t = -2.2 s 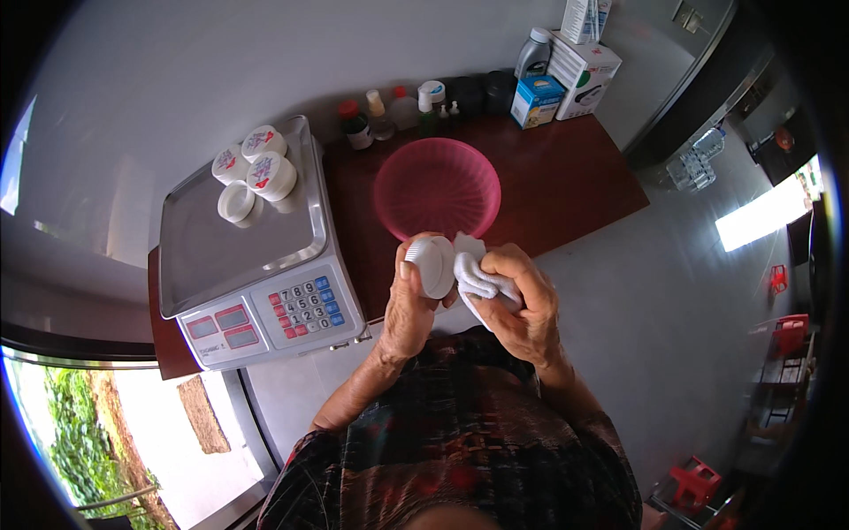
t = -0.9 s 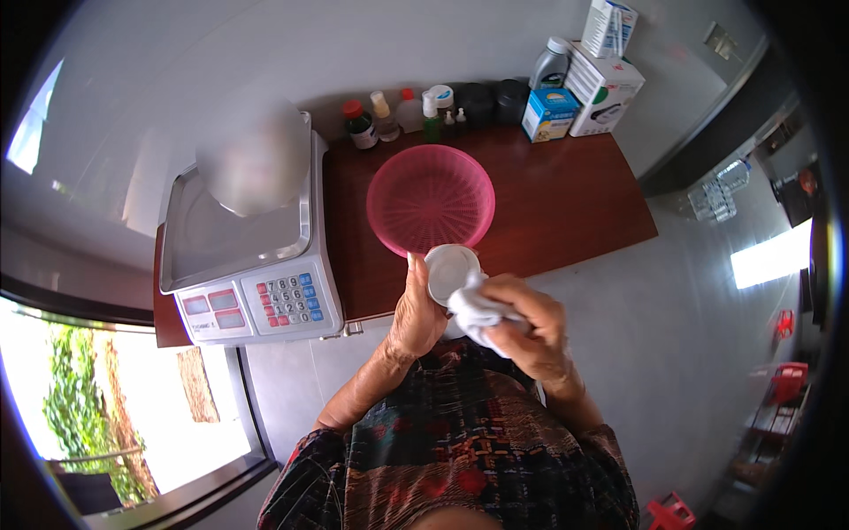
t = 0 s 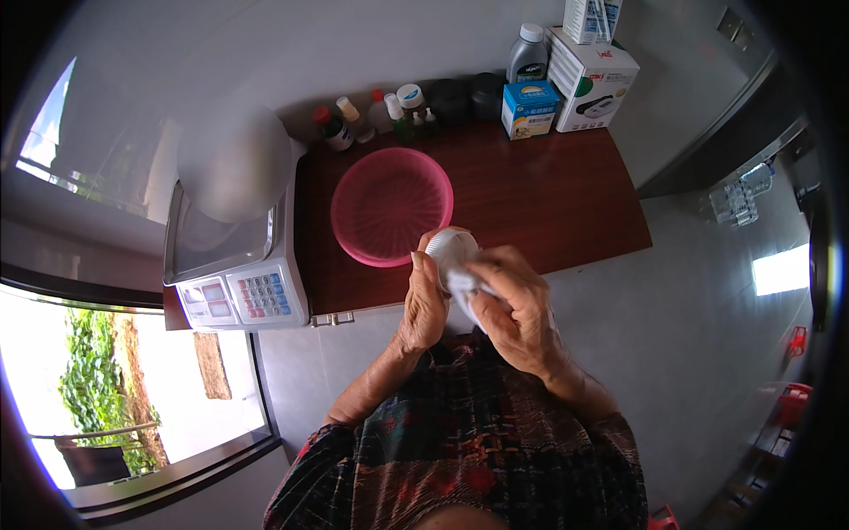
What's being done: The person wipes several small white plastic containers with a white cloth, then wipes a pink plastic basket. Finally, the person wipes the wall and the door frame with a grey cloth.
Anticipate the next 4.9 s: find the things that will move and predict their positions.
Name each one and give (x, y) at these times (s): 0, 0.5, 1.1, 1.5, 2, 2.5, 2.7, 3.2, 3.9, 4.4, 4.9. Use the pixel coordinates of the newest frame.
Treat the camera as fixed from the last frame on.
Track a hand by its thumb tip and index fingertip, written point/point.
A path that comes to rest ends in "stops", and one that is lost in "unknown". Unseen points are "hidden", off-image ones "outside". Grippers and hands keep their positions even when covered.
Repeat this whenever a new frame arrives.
white plastic jar lid: (450, 254) (444, 253) (462, 261) (482, 264) (455, 254) (414, 241) (398, 237) (370, 242) (364, 255) (351, 255) (359, 248)
white cloth: (467, 291) (479, 245) (488, 240) (498, 268) (483, 237) (445, 211) (412, 255) (385, 245) (397, 240) (366, 239) (384, 236)
left hand: (404, 253)/(460, 235) (410, 258)/(460, 228) (435, 248)/(485, 227) (453, 249)/(489, 245) (431, 245)/(478, 230) (382, 226)/(429, 219) (366, 223)/(409, 212) (345, 233)/(386, 210) (342, 250)/(372, 225) (308, 238)/(363, 223) (322, 231)/(369, 221)
right hand: (471, 290)/(468, 262) (466, 277)/(471, 243) (480, 285)/(470, 267) (503, 287)/(507, 278) (472, 283)/(463, 257) (440, 254)/(428, 236) (418, 280)/(404, 258) (388, 275)/(372, 247) (386, 283)/(376, 264) (359, 283)/(342, 260) (376, 277)/(362, 256)

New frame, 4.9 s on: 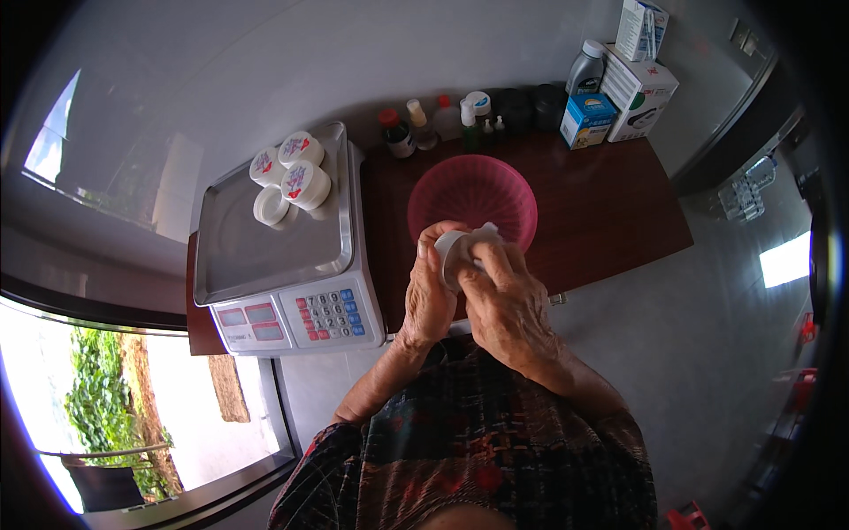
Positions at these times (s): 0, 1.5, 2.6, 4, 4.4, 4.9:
white plastic jar lid: (452, 257) (466, 271) (461, 281) (453, 248) (457, 255) (456, 262)
white cloth: (480, 244) (491, 249) (491, 276) (488, 226) (489, 248) (485, 230)
left hand: (413, 239)/(459, 228) (474, 289)/(457, 237) (474, 313)/(455, 244) (443, 259)/(451, 221) (448, 277)/(451, 227) (445, 286)/(453, 238)
right hand: (470, 287)/(459, 265) (485, 266)/(484, 231) (470, 290)/(476, 271) (475, 239)/(480, 216) (461, 263)/(469, 245) (466, 248)/(477, 226)

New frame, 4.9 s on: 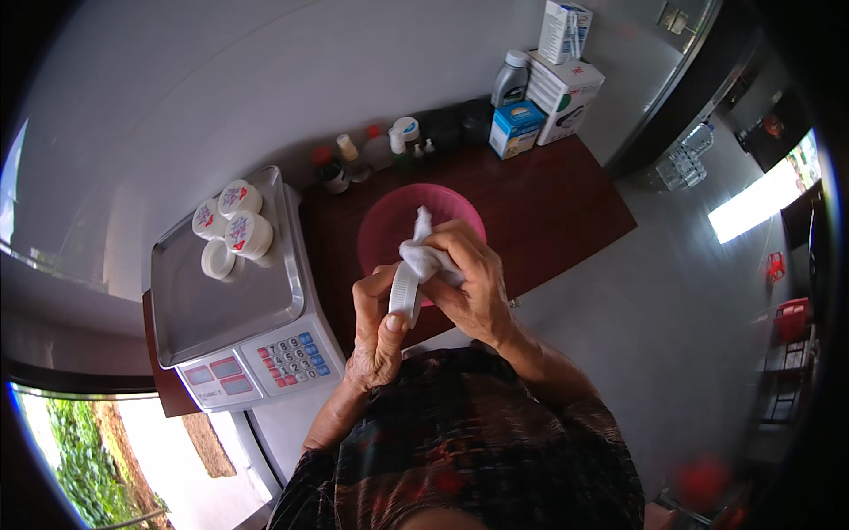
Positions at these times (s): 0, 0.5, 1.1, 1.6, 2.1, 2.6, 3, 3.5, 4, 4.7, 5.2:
white plastic jar lid: (405, 291) (407, 283) (439, 295) (443, 309) (424, 311) (393, 292) (385, 289) (405, 291) (220, 291) (216, 251) (217, 251)
white cloth: (427, 256) (427, 237) (465, 256) (462, 293) (466, 284) (440, 303) (412, 266) (433, 309) (437, 276) (438, 289) (434, 289)
left hand: (398, 318)/(398, 268) (403, 308)/(411, 267) (437, 322)/(434, 253) (447, 352)/(427, 276) (415, 340)/(423, 282) (357, 310)/(382, 260) (362, 299)/(385, 257) (396, 306)/(400, 261) (255, 293)/(214, 270) (236, 256)/(207, 234) (235, 258)/(208, 233)
right hand: (412, 276)/(419, 254) (421, 283)/(426, 270) (454, 282)/(469, 265) (431, 299)/(436, 285) (444, 292)/(466, 275) (431, 309)/(442, 286) (409, 317)/(398, 285) (427, 301)/(415, 284) (447, 278)/(438, 262) (447, 291)/(442, 278) (443, 292)/(437, 280)

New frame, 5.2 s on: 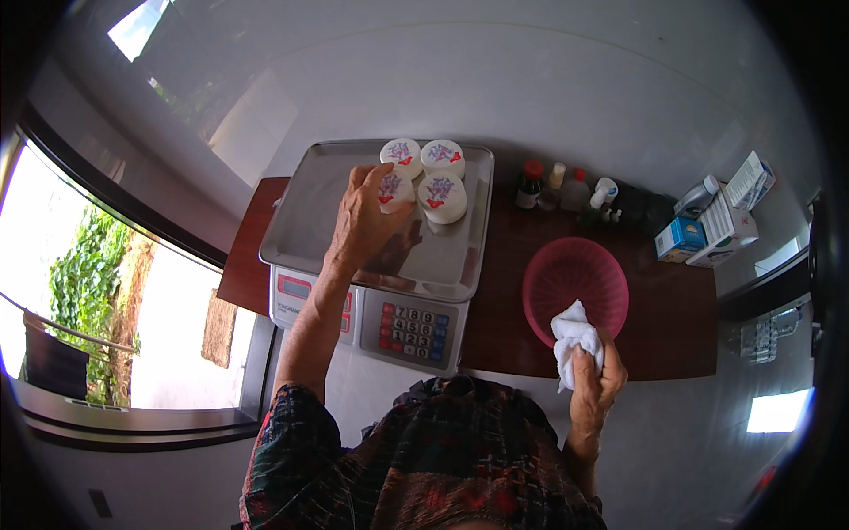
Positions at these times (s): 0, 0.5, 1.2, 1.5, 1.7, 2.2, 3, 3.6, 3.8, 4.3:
white cloth: (576, 341) (634, 341) (608, 317) (581, 267) (551, 301) (551, 305) (570, 313) (566, 314) (585, 322) (560, 319)
pink plastic basket: (574, 293) (574, 293) (592, 304) (590, 299) (589, 300) (587, 296) (593, 301) (591, 299) (595, 300) (589, 294)
left hand: (407, 207)/(392, 168) (439, 297)/(420, 238) (555, 300)/(546, 258) (551, 294)/(545, 265) (548, 296)/(544, 269) (543, 294)/(539, 265) (547, 304)/(544, 273) (549, 299)/(544, 268) (559, 287)/(555, 258) (545, 303)/(540, 264)
right hand: (582, 347)/(581, 335) (637, 342)/(638, 329) (603, 319)/(612, 305) (565, 302)/(570, 273) (554, 341)/(548, 321) (562, 334)/(556, 320) (554, 341)/(550, 322) (557, 344)/(558, 338) (574, 352)/(576, 340) (549, 346)/(550, 329)

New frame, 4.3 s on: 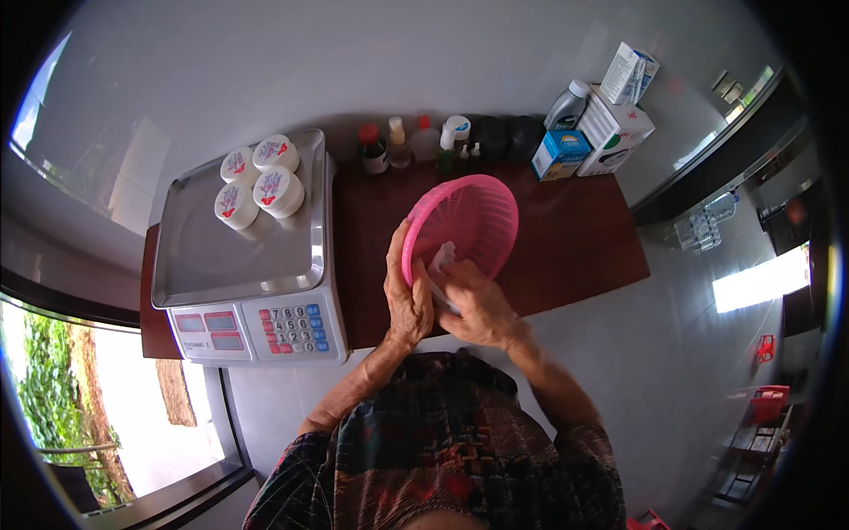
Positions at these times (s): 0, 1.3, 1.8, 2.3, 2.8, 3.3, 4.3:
white cloth: (443, 272) (431, 250) (427, 250) (461, 217) (413, 242) (547, 235) (437, 259)
pink plastic basket: (460, 237) (459, 242) (458, 242) (457, 239) (452, 239) (465, 244) (428, 220)
left hand: (418, 261)/(399, 223) (410, 248)/(403, 222) (403, 247)/(400, 222) (405, 246)/(398, 222) (390, 248)/(396, 224) (410, 248)/(407, 223) (452, 283)/(445, 244)
right hand: (442, 302)/(435, 285) (442, 267)/(438, 252) (433, 260)/(424, 241) (454, 248)/(450, 229) (416, 260)/(414, 245) (531, 238)/(545, 220) (437, 277)/(430, 250)

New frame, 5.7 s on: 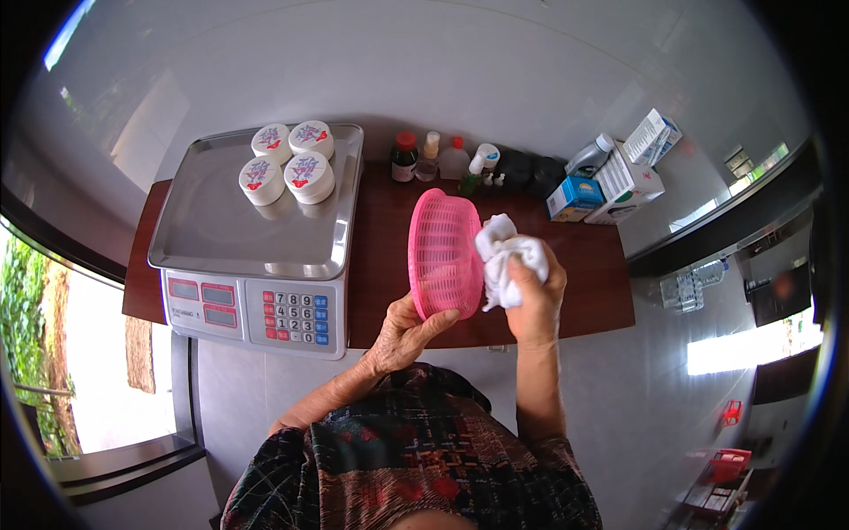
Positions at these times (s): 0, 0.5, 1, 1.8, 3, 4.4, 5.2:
white cloth: (509, 261) (546, 253) (415, 250) (440, 279) (294, 316) stops
pink plastic basket: (446, 256) (455, 242) (470, 307) (238, 405) (99, 334) (115, 310) (114, 321)
grey cloth: hidden hidden hidden (171, 208) (171, 208) (76, 307) (68, 305)
left hand: (454, 316)/(462, 296) (471, 299)/(473, 271) (490, 369)/(488, 333) (254, 459)/(248, 422) (94, 351)/(98, 335) (126, 343)/(120, 319) (124, 354)/(119, 329)
right hand: (509, 263)/(507, 246) (531, 271)/(542, 245) (428, 279)/(411, 262) (420, 304)/(412, 271) (151, 264)/(141, 231) (104, 304)/(86, 283) (96, 307)/(81, 289)

